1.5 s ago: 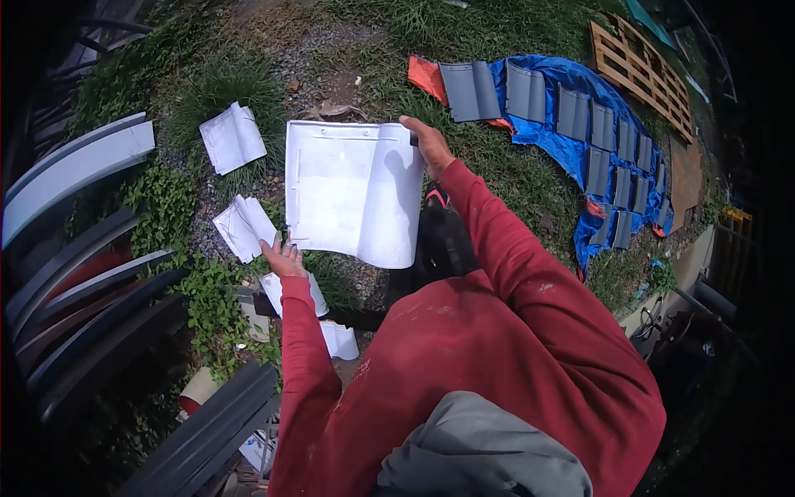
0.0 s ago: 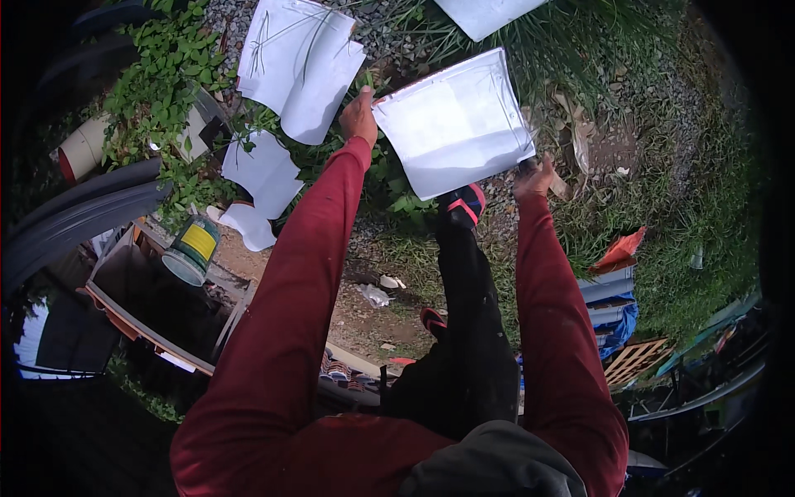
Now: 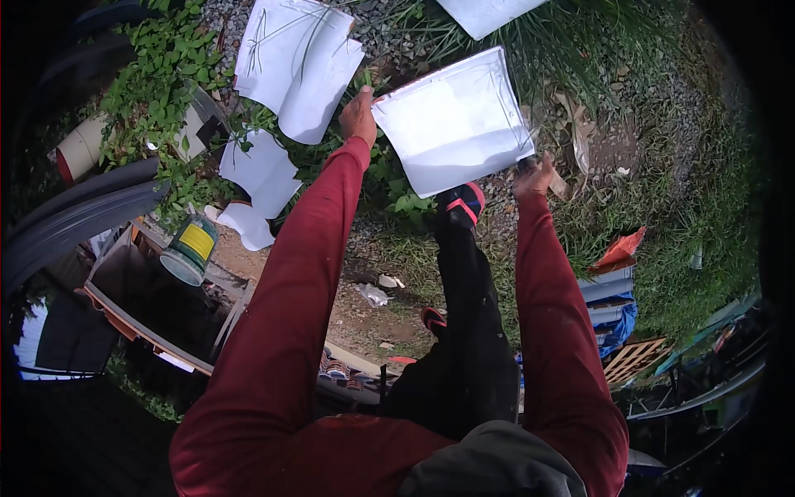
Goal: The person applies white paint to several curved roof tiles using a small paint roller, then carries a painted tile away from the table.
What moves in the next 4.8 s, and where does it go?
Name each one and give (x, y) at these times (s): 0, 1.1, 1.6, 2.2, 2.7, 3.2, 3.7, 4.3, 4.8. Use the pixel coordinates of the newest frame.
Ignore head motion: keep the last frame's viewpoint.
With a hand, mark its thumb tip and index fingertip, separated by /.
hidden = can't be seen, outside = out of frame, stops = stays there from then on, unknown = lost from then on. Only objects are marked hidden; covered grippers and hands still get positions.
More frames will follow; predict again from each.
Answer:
white curved roof tile: (453, 122) (438, 130) stops
white curved roof tile: hidden (174, 357) (174, 357) (174, 357) (174, 357) (176, 354) (175, 354) (177, 355) (239, 356)
left hand: (369, 90)/(371, 95) (333, 388)/(332, 383) (357, 394)/(370, 388) (248, 393)/(252, 383) (200, 378)/(202, 367) (191, 362)/(195, 353) (187, 369)/(192, 362) (163, 354)/(170, 343) (195, 315)/(207, 305)
right hand: (548, 154)/(526, 149) (404, 314)/(428, 306) (338, 328)/(345, 315) (215, 326)/(227, 321) (177, 348)/(189, 346) (157, 352)/(161, 343) (156, 355)/(163, 349) (163, 371)/(178, 361) (274, 391)/(286, 378)

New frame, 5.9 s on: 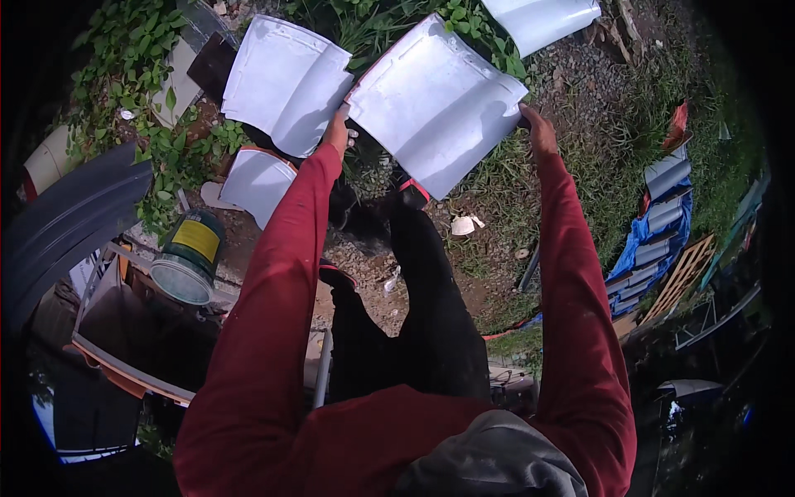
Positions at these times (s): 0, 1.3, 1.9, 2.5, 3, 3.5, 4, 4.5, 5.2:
white curved roof tile: (198, 403) (198, 403) (198, 403) (198, 403) (198, 403) (198, 403) (207, 403) (207, 413) (244, 439)
left hand: (352, 105)/(354, 108) (346, 371)/(345, 365) (347, 399)/(344, 397) (275, 415)/(275, 411) (231, 409)/(232, 402) (218, 402)/(218, 392) (219, 399)/(222, 390) (217, 412)/(219, 399) (209, 427)/(213, 411)
right hand: (531, 104)/(521, 111) (495, 273)/(504, 267) (356, 345)/(370, 332) (254, 353)/(256, 344) (195, 422)/(198, 410) (175, 399)/(176, 386) (184, 404)/(186, 394) (192, 430)/(195, 416) (259, 463)/(261, 439)

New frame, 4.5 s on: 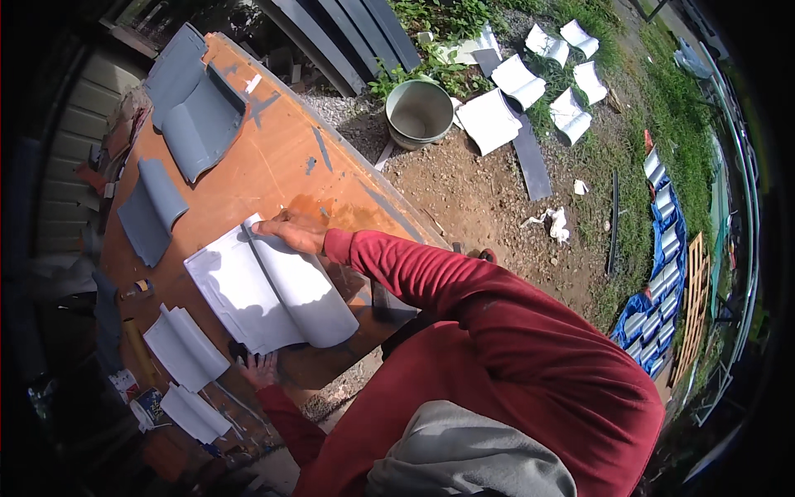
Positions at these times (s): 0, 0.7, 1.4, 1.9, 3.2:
white curved roof tile: (267, 288) (520, 177) (577, 167) (566, 159) (555, 150)
left hand: (233, 358)/(247, 348) (390, 187)/(390, 200) (516, 138)/(500, 150) (531, 143)/(519, 151) (512, 274)/(507, 282)
right hand: (258, 224)/(273, 234) (583, 149)/(557, 164) (617, 181)/(603, 185) (590, 170)/(583, 179) (580, 220)/(577, 231)

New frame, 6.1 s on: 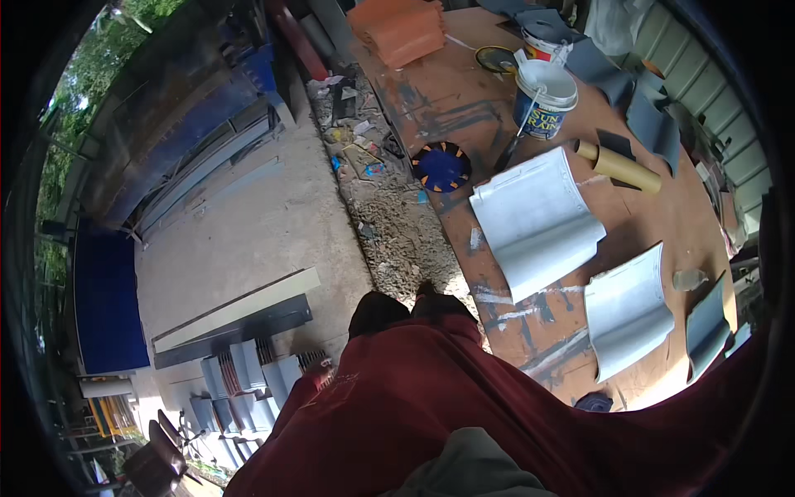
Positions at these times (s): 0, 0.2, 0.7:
left hand: (333, 365)/(329, 357) (317, 281)/(317, 274) (449, 131)/(453, 131)

